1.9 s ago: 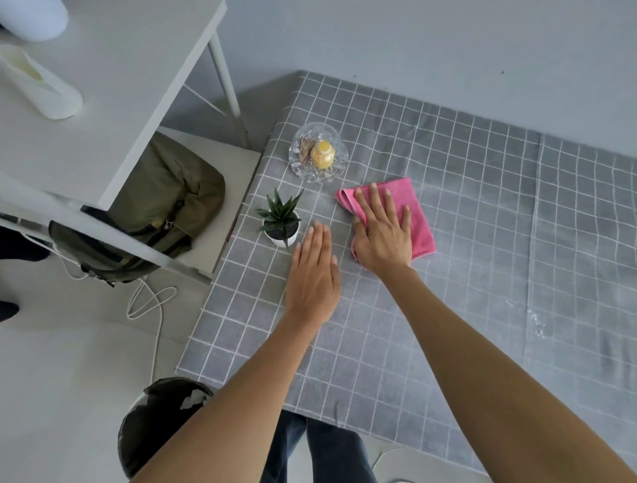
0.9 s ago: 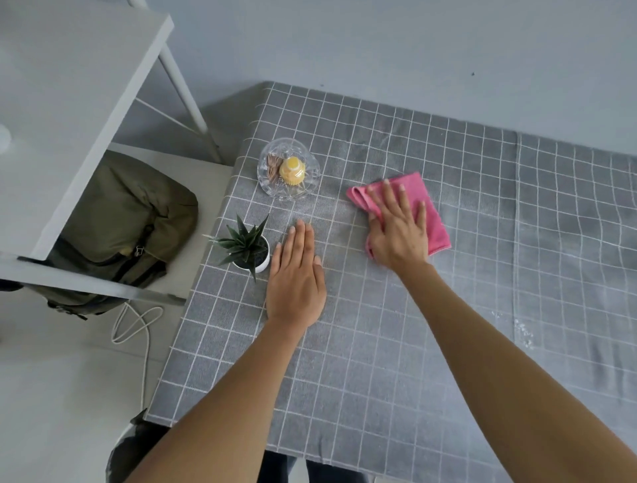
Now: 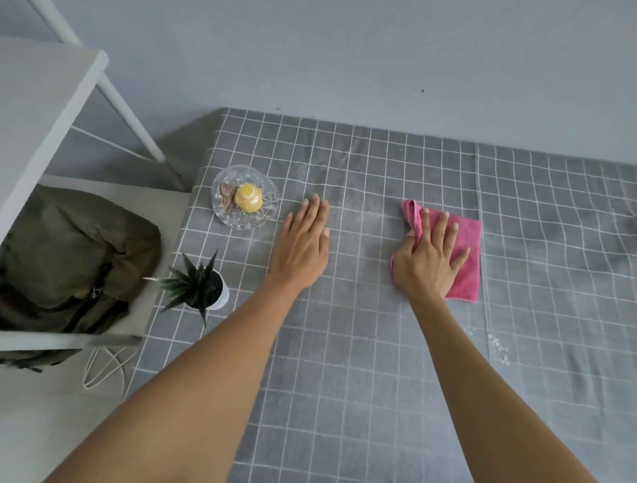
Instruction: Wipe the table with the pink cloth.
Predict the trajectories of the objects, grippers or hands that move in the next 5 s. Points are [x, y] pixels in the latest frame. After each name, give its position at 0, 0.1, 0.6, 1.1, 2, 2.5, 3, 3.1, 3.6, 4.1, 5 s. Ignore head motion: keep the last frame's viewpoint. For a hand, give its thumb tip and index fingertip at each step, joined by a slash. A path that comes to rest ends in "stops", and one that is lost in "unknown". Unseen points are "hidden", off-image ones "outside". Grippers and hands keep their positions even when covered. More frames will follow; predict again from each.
pink cloth: [439, 251] [435, 250] [415, 236] [380, 236] [387, 238] [469, 254] [399, 309] [412, 310] [440, 326] [467, 325] [475, 347]
left hand: [323, 226]/[320, 197] [325, 215]/[326, 188] [325, 216]/[325, 188] [327, 217]/[325, 190] [324, 217]/[325, 188] [322, 214]/[322, 185] [331, 291]/[327, 260] [333, 291]/[329, 258] [331, 290]/[328, 255] [331, 291]/[329, 255] [365, 307]/[361, 271]
right hand: [413, 234]/[429, 209] [409, 232]/[427, 207] [390, 225]/[399, 195] [350, 220]/[362, 191] [358, 225]/[366, 197] [444, 236]/[461, 212] [369, 306]/[372, 271] [387, 309]/[388, 270] [407, 307]/[427, 273] [441, 305]/[459, 277] [443, 330]/[453, 293]

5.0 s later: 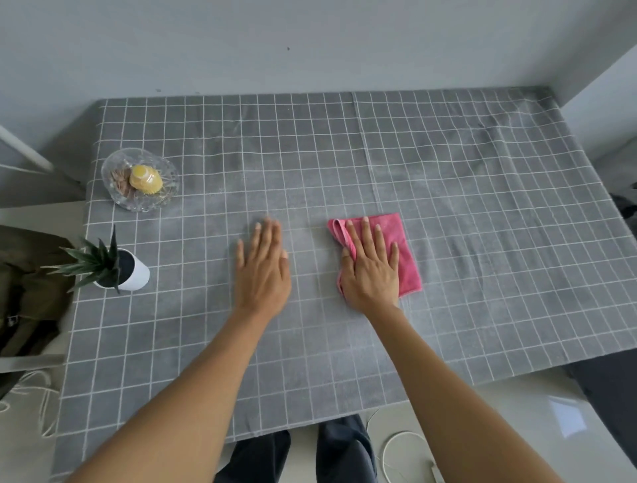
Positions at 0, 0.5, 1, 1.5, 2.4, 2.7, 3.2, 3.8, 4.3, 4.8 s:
pink cloth: [376, 257] [455, 258] [420, 270] [405, 272] [377, 330] [451, 317] [348, 368] [462, 346] [464, 341] [543, 326]
left hand: [279, 250]/[270, 221] [325, 266]/[316, 237] [324, 266]/[315, 236] [324, 267]/[314, 237] [296, 332]/[285, 298] [297, 332]/[285, 298] [277, 357]/[265, 321] [277, 357]/[264, 321] [402, 321]/[389, 286] [399, 321]/[388, 287]
right hand: [348, 250]/[352, 220] [428, 248]/[436, 222] [395, 267]/[394, 236] [377, 270]/[376, 238] [346, 333]/[344, 297] [423, 308]/[429, 275] [314, 375]/[314, 333] [434, 335]/[440, 300] [437, 337]/[437, 301] [514, 310]/[527, 282]

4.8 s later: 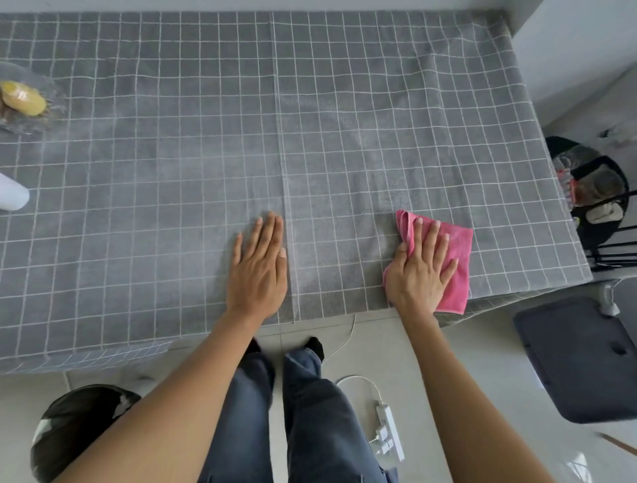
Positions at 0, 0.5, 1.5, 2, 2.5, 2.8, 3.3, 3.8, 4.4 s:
pink cloth: [430, 262] [400, 258] [393, 196] [360, 198] [410, 190] [337, 143] [373, 141] [393, 139] [319, 113]
left hand: [279, 251]/[273, 218] [277, 252]/[273, 219] [287, 174]/[281, 147] [286, 175]/[281, 148] [286, 170]/[280, 143] [260, 134]/[252, 108] [258, 131]/[250, 107] [257, 130]/[248, 106] [230, 122]/[221, 97]
right hand: [405, 246]/[423, 219] [374, 245]/[387, 216] [369, 189]/[375, 162] [331, 196]/[333, 166] [389, 168]/[406, 150] [310, 138]/[313, 110] [345, 125]/[359, 101] [370, 125]/[383, 101] [293, 107]/[296, 78]

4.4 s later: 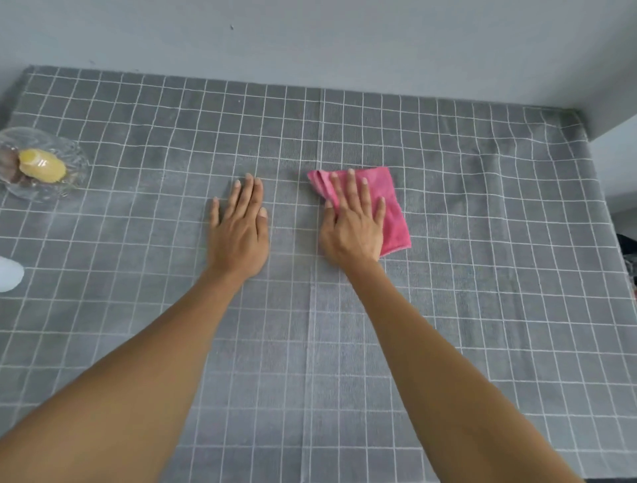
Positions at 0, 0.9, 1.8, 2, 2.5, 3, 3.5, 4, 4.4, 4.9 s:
pink cloth: [361, 211] [409, 241] [381, 280] [381, 278] [384, 273] [417, 373] [515, 437] [582, 369] [528, 395] [552, 421]
left hand: [259, 211]/[254, 181] [258, 212]/[252, 181] [362, 328]/[362, 282] [376, 328]/[362, 277] [387, 332]/[363, 277] [373, 396]/[395, 349] [484, 449]/[505, 390] [547, 392]/[571, 344] [523, 454]/[535, 408] outside/[532, 417]
right hand: [332, 201]/[340, 170] [380, 223]/[396, 196] [404, 338]/[411, 288] [415, 326]/[416, 274] [424, 316]/[418, 274] [472, 431]/[475, 373] [597, 479]/[598, 412] outside [588, 462]/[577, 413] outside/[619, 407]

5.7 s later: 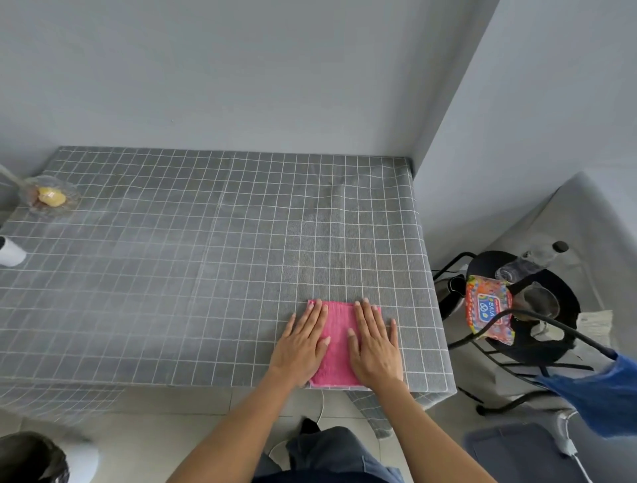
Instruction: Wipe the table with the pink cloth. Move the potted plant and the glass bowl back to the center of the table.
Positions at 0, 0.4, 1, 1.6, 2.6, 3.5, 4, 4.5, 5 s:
small plant in white pot: [8, 251] [8, 251] [8, 251] [8, 251] [8, 251] [11, 253] [8, 248] [38, 238] [117, 234]
glass bowl with yellow item: [49, 196] [49, 196] [49, 196] [49, 196] [49, 196] [49, 197] [53, 195] [97, 206] [190, 231]
left hand: [329, 336]/[323, 303] [322, 328]/[320, 299] [171, 317]/[166, 285] outside outside [7, 251]/[7, 253] [12, 247]/outside [34, 252]/[11, 217] [111, 250]/[99, 212]
right hand: [352, 328]/[360, 301] [348, 324]/[358, 299] [245, 315]/[257, 287] [78, 345]/[96, 314] [64, 227]/[73, 206] [28, 219]/[48, 175] [35, 216]/[53, 173] [75, 225]/[98, 183] [165, 248]/[197, 209]

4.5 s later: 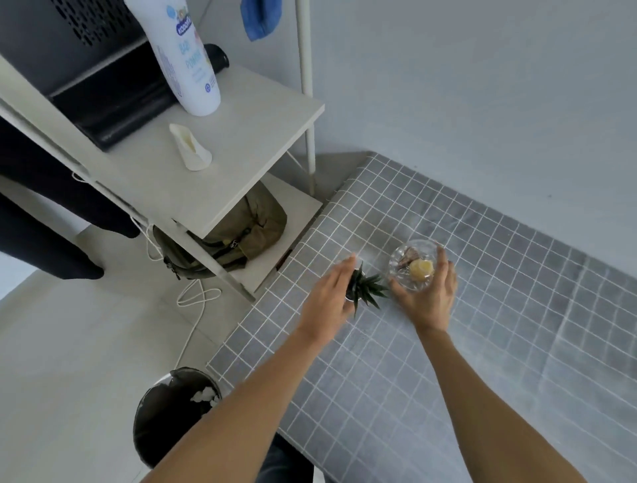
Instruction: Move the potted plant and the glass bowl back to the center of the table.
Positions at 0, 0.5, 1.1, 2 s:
small plant in white pot: [360, 287] [448, 331] [522, 360] [530, 353]
glass bowl with yellow item: [416, 266] [550, 388] [598, 420] [592, 396]
left hand: [355, 304]/[354, 258] [433, 348]/[446, 301] [516, 375]/[512, 323] [539, 370]/[518, 320]
right hand: [389, 279]/[438, 247] [505, 391]/[590, 378] [555, 419]/outside [552, 396]/outside

